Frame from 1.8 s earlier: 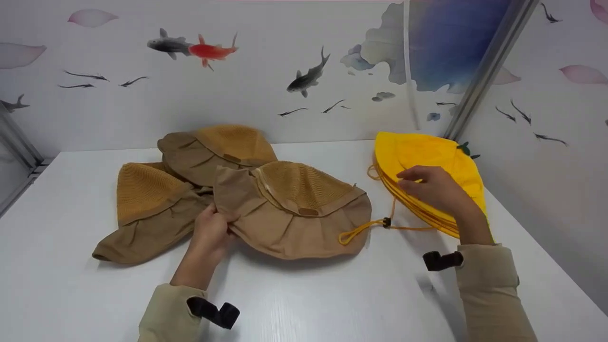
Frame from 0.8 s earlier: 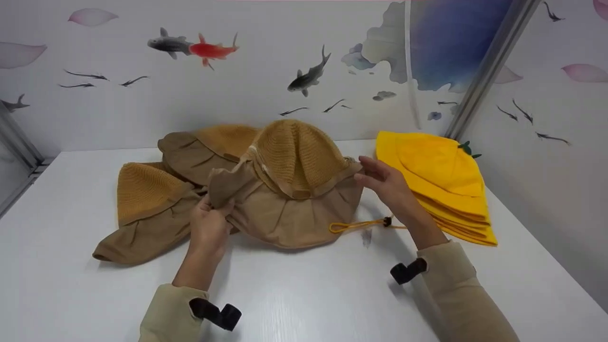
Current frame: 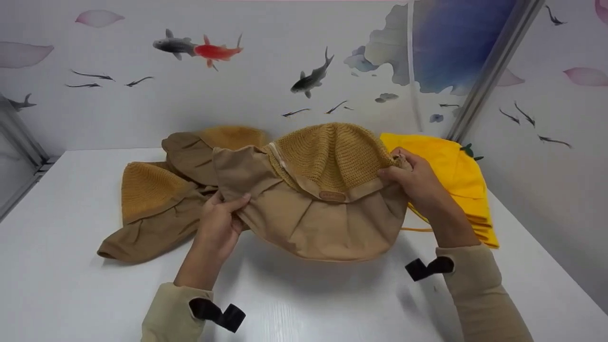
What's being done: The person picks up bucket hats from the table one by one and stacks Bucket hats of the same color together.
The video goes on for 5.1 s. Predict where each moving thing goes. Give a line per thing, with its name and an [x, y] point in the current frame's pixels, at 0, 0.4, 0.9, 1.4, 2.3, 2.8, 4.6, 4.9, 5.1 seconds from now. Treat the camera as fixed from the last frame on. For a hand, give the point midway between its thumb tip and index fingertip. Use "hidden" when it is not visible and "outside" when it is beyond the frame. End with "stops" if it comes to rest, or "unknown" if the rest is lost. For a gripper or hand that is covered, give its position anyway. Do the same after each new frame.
light tan bucket hat with knit crown: [317, 193] [317, 194] [309, 204] [308, 221] [312, 223] [313, 221] [307, 227] stops
brown bucket hat with orange knit crown: [156, 210] [156, 210] [156, 210] [156, 210] [161, 210] [155, 207] hidden hidden [68, 155]
left hand: [252, 187] [244, 186] [203, 182] [174, 209] [139, 223] [138, 217] unknown
right hand: [385, 171] [390, 169] [380, 172] [370, 183] [369, 184] [367, 185] [357, 191] stops

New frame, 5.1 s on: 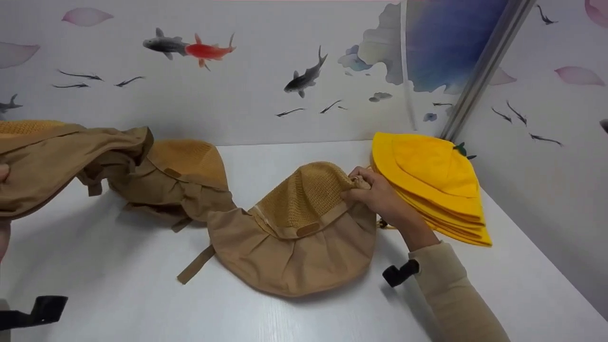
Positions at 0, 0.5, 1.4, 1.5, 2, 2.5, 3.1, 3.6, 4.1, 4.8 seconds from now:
light tan bucket hat with knit crown: [298, 231] [294, 232] [296, 240] [297, 246] [342, 258] stops
brown bucket hat with orange knit crown: [52, 160] [94, 146] [233, 164] [243, 161] [287, 182] [297, 186] [281, 209] [280, 217] stops
left hand: [17, 157] [74, 140] [213, 162] [221, 163] [259, 185] [266, 188] [250, 201] [229, 199] [228, 202] [224, 207]
right hand: [349, 193] [345, 193] [348, 182] [350, 178] [359, 173] [364, 171] [359, 171] [347, 183] [356, 188] [362, 188]

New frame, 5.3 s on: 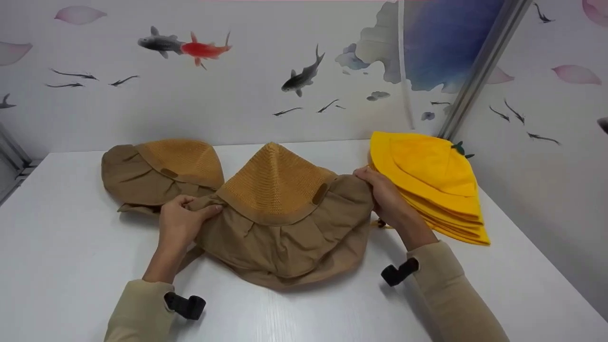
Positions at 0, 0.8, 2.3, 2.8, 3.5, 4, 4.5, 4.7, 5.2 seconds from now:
brown bucket hat with orange knit crown: [161, 174] [161, 174] [161, 174] [162, 174] [153, 176] [145, 172] [133, 158] [133, 161] [148, 150]
left hand: [219, 207] [216, 200] [121, 184] [126, 195] [145, 184] [138, 183] [130, 170] [132, 172] [144, 168]
right hand: [357, 175] [340, 189] stops

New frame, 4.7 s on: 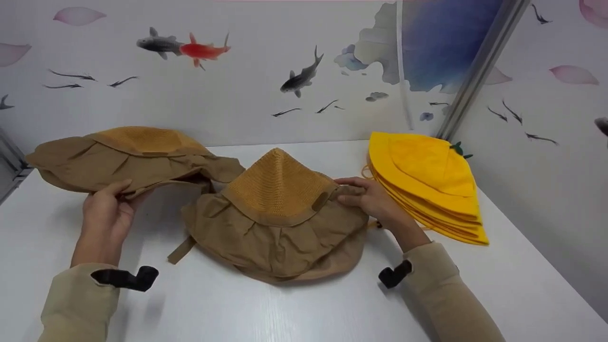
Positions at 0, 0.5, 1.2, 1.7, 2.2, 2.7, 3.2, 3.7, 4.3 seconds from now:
brown bucket hat with orange knit crown: [133, 162] [148, 152] [202, 159] [253, 174] [267, 190] [271, 193] [274, 193] [274, 195] [275, 199]
left hand: [131, 174] [143, 169] [190, 177] [230, 193] [258, 211] [266, 218] [224, 192] [207, 191] [198, 202]
right hand: [340, 191] [341, 190] [341, 190] [346, 181] [354, 173] [345, 180] [342, 189] stops

